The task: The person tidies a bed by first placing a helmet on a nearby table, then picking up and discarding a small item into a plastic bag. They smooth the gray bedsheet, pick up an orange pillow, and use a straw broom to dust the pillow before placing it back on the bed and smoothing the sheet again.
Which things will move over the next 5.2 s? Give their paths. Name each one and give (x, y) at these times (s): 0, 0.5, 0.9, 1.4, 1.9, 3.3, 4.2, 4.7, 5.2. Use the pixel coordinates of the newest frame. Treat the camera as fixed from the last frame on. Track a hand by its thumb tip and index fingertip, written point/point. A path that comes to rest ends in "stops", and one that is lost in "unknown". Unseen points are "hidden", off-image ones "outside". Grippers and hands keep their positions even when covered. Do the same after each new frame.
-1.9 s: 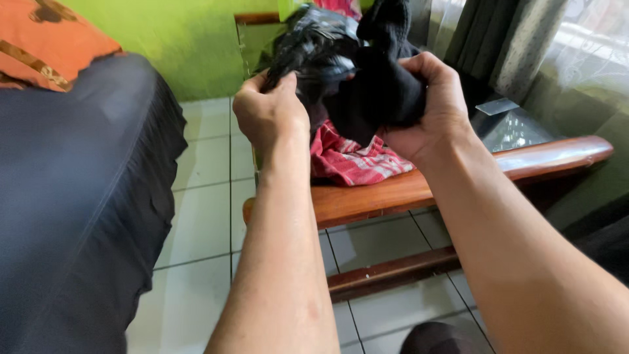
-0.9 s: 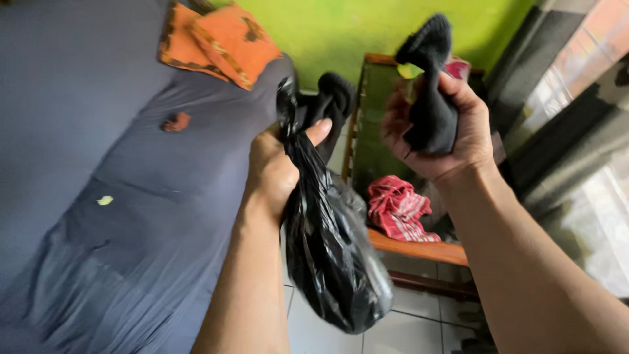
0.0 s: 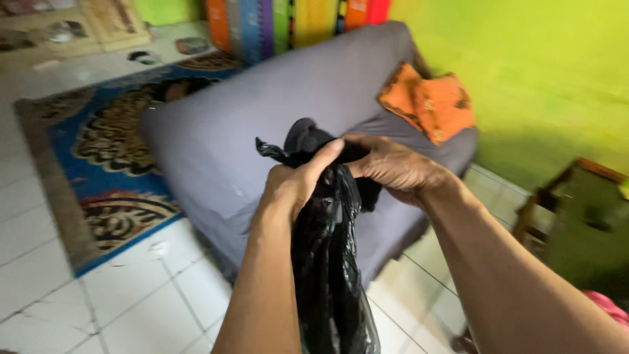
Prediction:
black plastic bag: (329, 265) (217, 215) (156, 174) (123, 129) (130, 113) (166, 139) (174, 73) (226, 98) (261, 146)
black socks: (329, 152) (170, 121) (102, 89) (100, 60) (140, 84) (189, 120) hidden hidden hidden
left hand: (335, 146)/(306, 172) (149, 111)/(165, 141) (75, 73)/(92, 111) (52, 56)/(78, 76) (88, 57)/(107, 70) (145, 109)/(152, 118) (158, 43)/(168, 60) (219, 76)/(223, 75) (257, 123)/(262, 127)
right hand: (339, 174)/(324, 154) (181, 110)/(181, 113) (112, 81)/(116, 84) (113, 61)/(114, 70) (150, 84)/(148, 91) (193, 123)/(194, 127) (195, 41)/(191, 53) (266, 66)/(258, 77) (306, 124)/(304, 134)

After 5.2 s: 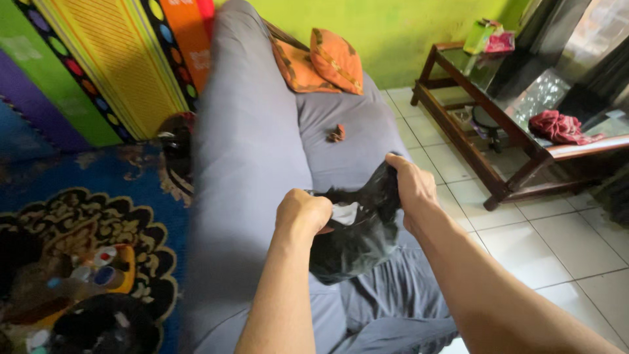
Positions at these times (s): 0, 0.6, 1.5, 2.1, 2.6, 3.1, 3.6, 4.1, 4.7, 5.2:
black plastic bag: (356, 231) (341, 189) (315, 191) (311, 193) (361, 172) (436, 155) (521, 198) outside outside outside
small yellow scrap: hidden hidden (337, 199) (336, 193) (369, 155) hidden hidden hidden hidden hidden
left hand: (320, 211)/(318, 208) (334, 192)/(326, 188) (313, 197)/(289, 197) (311, 201)/(288, 200) (354, 179)/(335, 164) (406, 161)/(402, 125) (481, 148)/(468, 156) (624, 185)/outside outside outside
right hand: (393, 156)/(389, 170) (371, 210)/(367, 204) (340, 215)/(335, 204) (344, 208)/(336, 197) (374, 157)/(373, 153) (454, 128)/(471, 119) (579, 147)/(577, 138) outside outside outside

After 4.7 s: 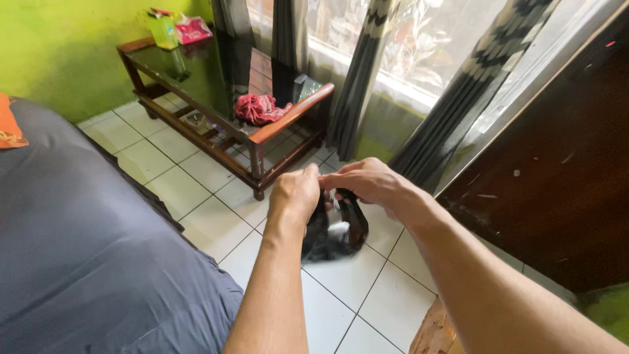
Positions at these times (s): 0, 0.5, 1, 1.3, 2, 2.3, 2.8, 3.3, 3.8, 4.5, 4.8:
black plastic bag: (334, 228) (311, 176) (238, 154) (264, 144) (310, 136) (310, 136) hidden hidden hidden hidden hidden
small brown cloth: (20, 217) (20, 217) (20, 217) (20, 217) (20, 217) (20, 217) (20, 217) (20, 217) (20, 217) (25, 221) (10, 185)
left hand: (309, 171)/(321, 185) (286, 140)/(281, 139) (240, 124)/(246, 134) (266, 117)/(269, 125) (273, 108)/(273, 118) (215, 110)/(216, 119) (89, 172)/(92, 178) (46, 198)/(48, 207) (43, 215)/(39, 235) (32, 211)/(29, 231) (8, 175)/outside
right hand: (325, 184)/(332, 191) (304, 141)/(304, 137) (248, 139)/(251, 145) (269, 129)/(270, 132) (297, 121)/(297, 124) (253, 121)/(246, 123) (128, 142)/(127, 147) (100, 182)/(88, 189) (65, 210)/(45, 210) (32, 200)/(31, 206) (9, 166)/(6, 171)

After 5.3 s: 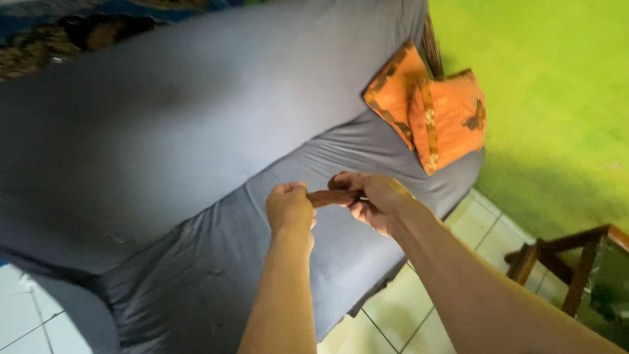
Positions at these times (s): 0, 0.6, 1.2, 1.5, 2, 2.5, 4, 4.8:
small brown cloth: (334, 194) (72, 325) outside outside outside outside (27, 49) outside
left hand: (303, 184)/(305, 186) (97, 258)/(99, 247) outside outside outside outside (9, 42)/(30, 55) (41, 51)/(70, 59)
right hand: (347, 183)/(332, 182) (126, 267)/(130, 281) outside outside outside outside (84, 83)/(88, 83) (109, 79)/(118, 76)

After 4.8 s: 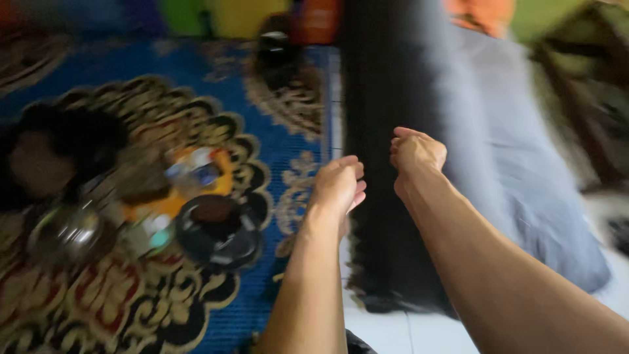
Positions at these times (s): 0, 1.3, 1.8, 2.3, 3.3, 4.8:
gray sofa-bed sheet: (462, 157) (462, 157) (462, 157) (466, 198) (465, 184) (504, 225)
left hand: (354, 167)/(355, 154) (608, 306)/(586, 279) (520, 250)/(508, 233) (506, 215)/(500, 207) (494, 234)/(483, 217) (581, 304)/(556, 284)
right hand: (405, 139)/(398, 132) (591, 287)/(579, 282) (518, 243)/(519, 236) (478, 216)/(482, 216) (480, 190)/(456, 204) (604, 268)/(599, 266)

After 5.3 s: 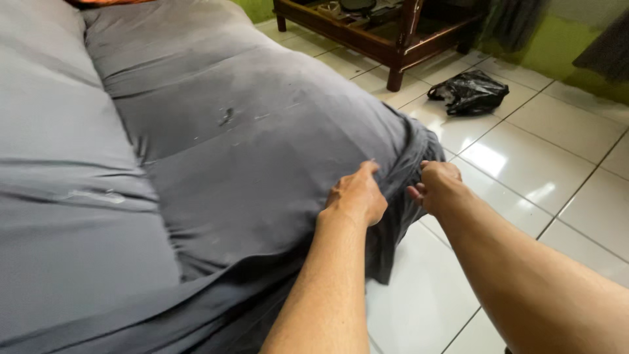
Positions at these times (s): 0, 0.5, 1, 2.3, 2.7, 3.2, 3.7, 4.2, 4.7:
gray sofa-bed sheet: (197, 172) (268, 158) (270, 165) (61, 219) (12, 258) (44, 246) (47, 245) (46, 211) outside
left hand: (368, 199)/(372, 166) (424, 175)/(418, 158) (411, 204)/(399, 188) outside outside outside outside outside unknown
right hand: (427, 163)/(423, 167) (447, 157)/(450, 163) (414, 196)/(420, 197) (70, 301)/(74, 300) outside outside outside/(19, 353) outside/(120, 329) (109, 312)/(126, 263)

